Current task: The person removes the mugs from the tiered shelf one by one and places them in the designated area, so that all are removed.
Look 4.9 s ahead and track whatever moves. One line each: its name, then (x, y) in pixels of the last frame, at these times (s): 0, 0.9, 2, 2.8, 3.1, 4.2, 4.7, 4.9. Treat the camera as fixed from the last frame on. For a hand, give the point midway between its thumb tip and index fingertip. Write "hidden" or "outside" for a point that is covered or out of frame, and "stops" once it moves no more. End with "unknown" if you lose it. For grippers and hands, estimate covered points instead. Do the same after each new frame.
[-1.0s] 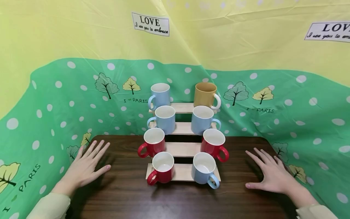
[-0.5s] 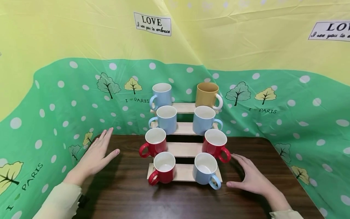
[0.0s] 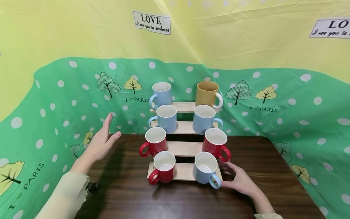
light blue mug: (162, 94) (162, 94) (162, 94) (155, 84) (152, 84) (128, 117) (134, 135) (135, 138)
left hand: (119, 122) (146, 92) (167, 88) (160, 77) (157, 77) (132, 112) (138, 130) (139, 133)

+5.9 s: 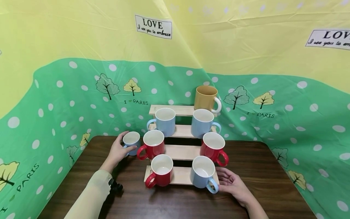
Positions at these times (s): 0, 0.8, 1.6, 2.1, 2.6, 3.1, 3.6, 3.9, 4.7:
left hand: (136, 139) (136, 140) (129, 140) (137, 154) (147, 165) (151, 172) stops

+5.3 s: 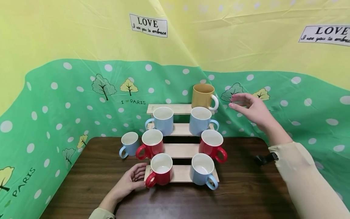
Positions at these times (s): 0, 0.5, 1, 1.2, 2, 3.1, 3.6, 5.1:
mustard yellow mug with white handle: (202, 96) (202, 96) (203, 97) (203, 97) (203, 96) (220, 86) (233, 92) (231, 128)
right hand: (237, 101) (220, 92) (212, 90) (210, 90) (209, 90) (228, 80) (242, 85) (240, 123)

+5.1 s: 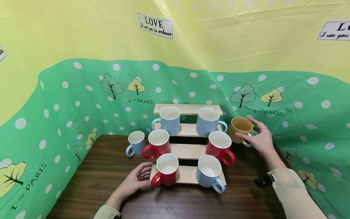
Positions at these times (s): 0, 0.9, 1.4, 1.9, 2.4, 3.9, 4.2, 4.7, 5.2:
mustard yellow mug with white handle: (240, 130) (234, 140) (233, 141) stops
right hand: (250, 125) (243, 137) (242, 138) (242, 138) (245, 122) (218, 114) (215, 115) stops

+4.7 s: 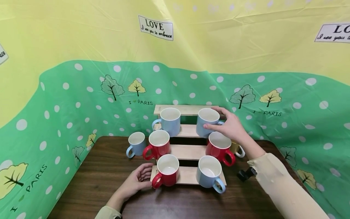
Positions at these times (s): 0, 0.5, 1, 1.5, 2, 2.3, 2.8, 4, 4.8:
light blue mug: (208, 123) (207, 123) (207, 122) (210, 118) (215, 114) (219, 112) (232, 109) (256, 120) (262, 130)
right hand: (214, 116) (214, 116) (215, 115) (216, 112) (222, 108) (227, 106) (240, 103) (265, 113) (272, 124)

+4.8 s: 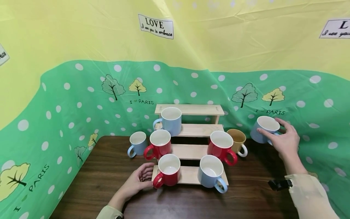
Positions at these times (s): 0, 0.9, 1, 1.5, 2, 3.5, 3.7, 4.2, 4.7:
light blue mug: (265, 130) (258, 140) (258, 140) stops
right hand: (275, 124) (269, 134) (268, 135) (266, 138) (266, 138) (263, 141) (257, 147) (244, 156) (232, 170)

